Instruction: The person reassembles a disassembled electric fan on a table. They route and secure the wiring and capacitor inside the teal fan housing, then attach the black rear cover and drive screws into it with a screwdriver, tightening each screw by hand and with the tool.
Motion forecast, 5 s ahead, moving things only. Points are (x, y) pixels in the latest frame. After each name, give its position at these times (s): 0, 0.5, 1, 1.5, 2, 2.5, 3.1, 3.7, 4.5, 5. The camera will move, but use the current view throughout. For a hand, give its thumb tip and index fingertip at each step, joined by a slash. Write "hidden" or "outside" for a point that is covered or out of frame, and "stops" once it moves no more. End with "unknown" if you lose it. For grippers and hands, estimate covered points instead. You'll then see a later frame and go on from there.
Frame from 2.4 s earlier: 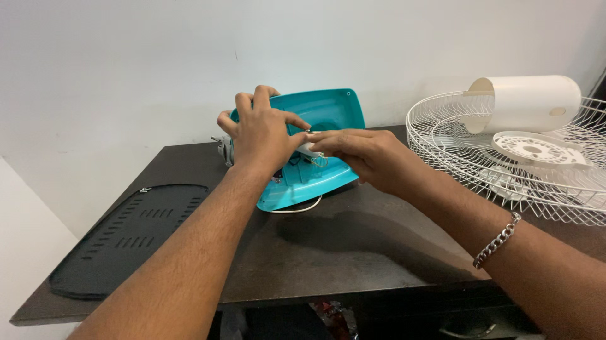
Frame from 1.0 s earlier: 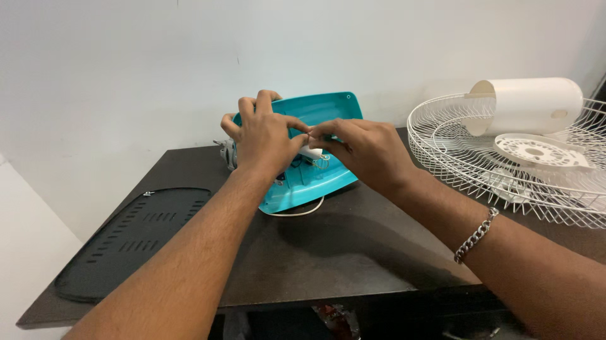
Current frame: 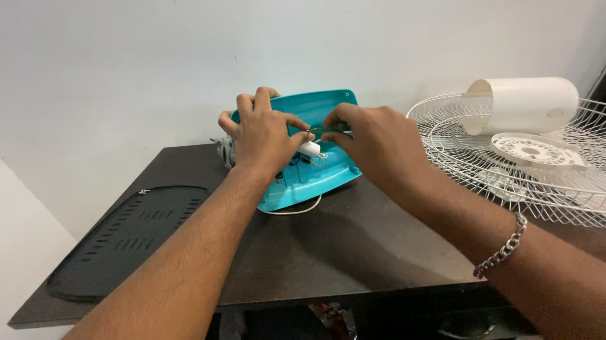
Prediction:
black vented cover: (132, 238) (132, 238) (132, 238) (132, 238) (132, 238) (132, 238) (132, 238) (132, 263) (324, 270) (318, 254)
green-handled screwdriver: (334, 127) (315, 131) (325, 136) (380, 131) (432, 191) (434, 190) (426, 192) (422, 191) (414, 195) (366, 200)
bunch of small screws: (144, 191) (144, 191) (144, 191) (144, 191) (144, 191) (144, 191) (144, 191) (149, 202) (371, 217) hidden
left hand: (309, 142)/(301, 137) (306, 142)/(302, 138) (307, 146)/(302, 138) (311, 148)/(305, 134) (375, 175)/(374, 161) (293, 152)/(288, 129) (256, 193)/(234, 181) (145, 244)/(104, 227) (330, 261)/(328, 232) (321, 233)/(329, 220)
right hand: (327, 140)/(336, 127) (328, 136)/(343, 143) (325, 139)/(332, 151) (385, 146)/(382, 156) (422, 196)/(419, 182) (429, 195)/(432, 184) (422, 198)/(419, 196) (419, 198)/(415, 196) (393, 216)/(384, 199) (370, 215)/(358, 207)

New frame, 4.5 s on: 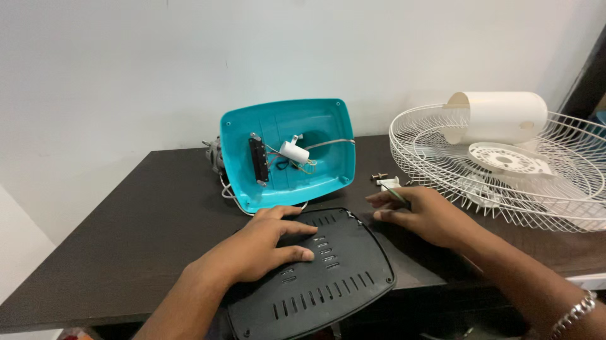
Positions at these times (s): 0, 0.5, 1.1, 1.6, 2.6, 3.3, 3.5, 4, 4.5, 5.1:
black vented cover: (308, 268) (302, 253) (297, 249) (299, 249) (298, 251) (296, 252) (296, 251) (301, 251) (316, 174) (299, 146)
green-handled screwdriver: (397, 196) (351, 202) (334, 201) (329, 199) (380, 188) (394, 178) (385, 208) (385, 210) (407, 208) (373, 194)
bunch of small screws: (353, 216) hidden hidden hidden hidden (382, 199) stops
left hand: (315, 260)/(314, 233) (307, 233)/(315, 221) (303, 228)/(309, 216) (304, 228)/(310, 216) (305, 228)/(311, 215) (283, 208)/(285, 193) (255, 216)/(237, 196) (241, 231)/(230, 226) (237, 184)/(247, 178) (237, 154)/(226, 142)
right hand: (376, 217)/(369, 200) (355, 216)/(344, 208) (356, 215)/(347, 209) (352, 212)/(341, 204) (394, 205)/(388, 198) (381, 189)/(382, 192) (364, 229)/(373, 225) (368, 235)/(370, 220) (389, 166)/(388, 182) (366, 134)/(363, 127)

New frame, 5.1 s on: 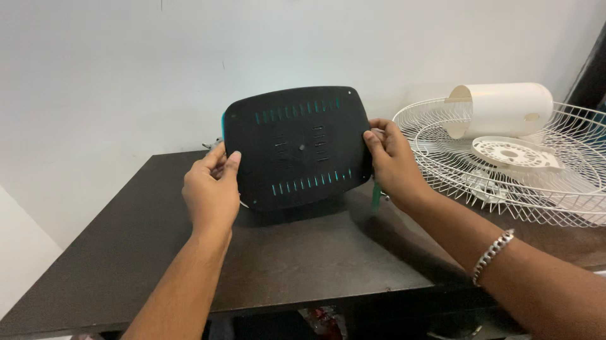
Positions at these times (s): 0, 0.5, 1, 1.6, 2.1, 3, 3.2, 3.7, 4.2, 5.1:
teal fan base housing: (224, 126) (282, 97) (282, 98) (284, 85) (270, 206) (214, 123) (215, 119) hidden hidden hidden
black vented cover: (299, 147) (290, 151) (289, 152) (290, 140) (283, 145) (283, 158) stops
green-handled screwdriver: (376, 194) (353, 194) stops
left hand: (237, 157)/(226, 146) (233, 162)/(222, 155) (235, 164)/(222, 146) (229, 142)/(217, 122) (224, 150)/(207, 127) (238, 157)/(207, 137) (239, 150)/(210, 139) (307, 155)/(278, 103) (302, 155)/(270, 110) (303, 159)/(291, 100)
right hand: (367, 133)/(364, 126) (350, 137)/(353, 132) (350, 137)/(354, 131) (351, 128)/(358, 122) (344, 129)/(353, 121) (337, 138)/(335, 132) (337, 139)/(336, 129) (337, 147)/(337, 134) (385, 189)/(380, 182) (377, 199)/(372, 197)

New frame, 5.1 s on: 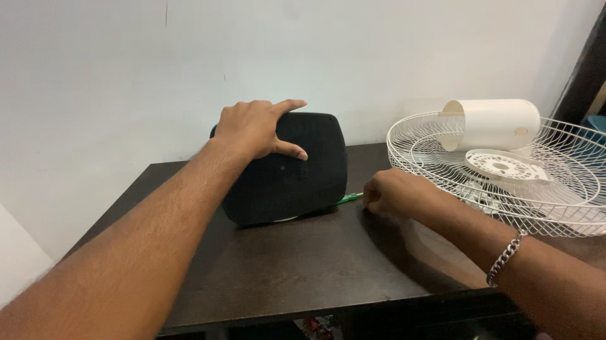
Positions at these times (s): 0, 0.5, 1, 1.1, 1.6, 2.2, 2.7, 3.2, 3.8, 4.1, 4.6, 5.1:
teal fan base housing: hidden hidden (214, 129) (216, 128) (216, 128) (215, 128) (216, 127) (212, 129) (207, 129) (200, 134) (213, 127) (213, 126)
green-handled screwdriver: (352, 197) (352, 197) (352, 197) (352, 197) (352, 197) (352, 197) (352, 197) (352, 197) (352, 197) (340, 201) (358, 178) (372, 125)
small metal screw: hidden hidden (344, 149) (337, 132) (332, 120) (327, 118) (330, 117) (326, 121) (325, 120) (313, 111) (331, 121) (330, 121)
left hand: (303, 165)/(293, 108) (307, 162)/(299, 115) (320, 139)/(304, 115) (320, 138)/(304, 117) (321, 136)/(302, 117) (319, 138)/(300, 120) (320, 136)/(301, 118) (323, 134)/(314, 112) (324, 127)/(309, 115) (313, 119)/(302, 109) (330, 129)/(317, 116) (330, 129)/(320, 116)
right hand: (375, 207)/(370, 204) (364, 213)/(366, 205) (346, 148)/(347, 152) (342, 138)/(341, 138) (335, 125)/(333, 127) (330, 119)/(328, 123) (331, 118)/(335, 121) (376, 178)/(379, 179) (357, 211)/(358, 193) (350, 197)/(347, 190) (356, 190)/(360, 180) (359, 128)/(361, 123)

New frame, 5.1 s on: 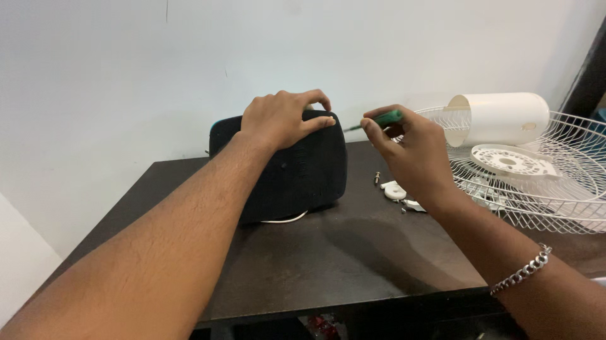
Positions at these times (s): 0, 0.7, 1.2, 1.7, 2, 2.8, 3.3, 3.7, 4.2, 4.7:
green-handled screwdriver: (377, 121) (359, 129) (354, 128) (352, 125) (349, 118) (351, 115) (342, 120) (345, 119) (350, 119) (343, 124)
right hand: (363, 124)/(364, 119) (346, 132)/(357, 127) (345, 135)/(348, 124) (339, 133)/(344, 122) (338, 128)/(344, 118) (352, 121)/(354, 80) (347, 131)/(338, 104) (352, 135)/(345, 110) (354, 127)/(353, 94) (349, 138)/(342, 115)

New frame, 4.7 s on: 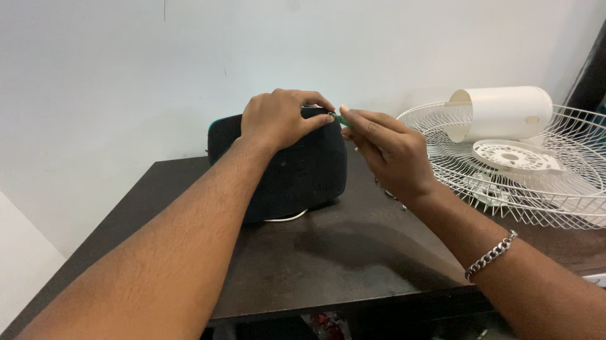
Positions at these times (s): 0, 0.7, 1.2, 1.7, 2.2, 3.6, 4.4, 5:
green-handled screwdriver: (343, 121) (344, 116) (338, 116) (342, 113) (344, 116) (358, 111) (340, 113) (336, 114)
right hand: (349, 135)/(341, 112) (341, 128)/(335, 100) (340, 126)/(331, 104) (349, 118)/(340, 95) (349, 128)/(341, 98) (358, 116)/(365, 105) (347, 112)/(351, 117) (351, 119)/(362, 130)

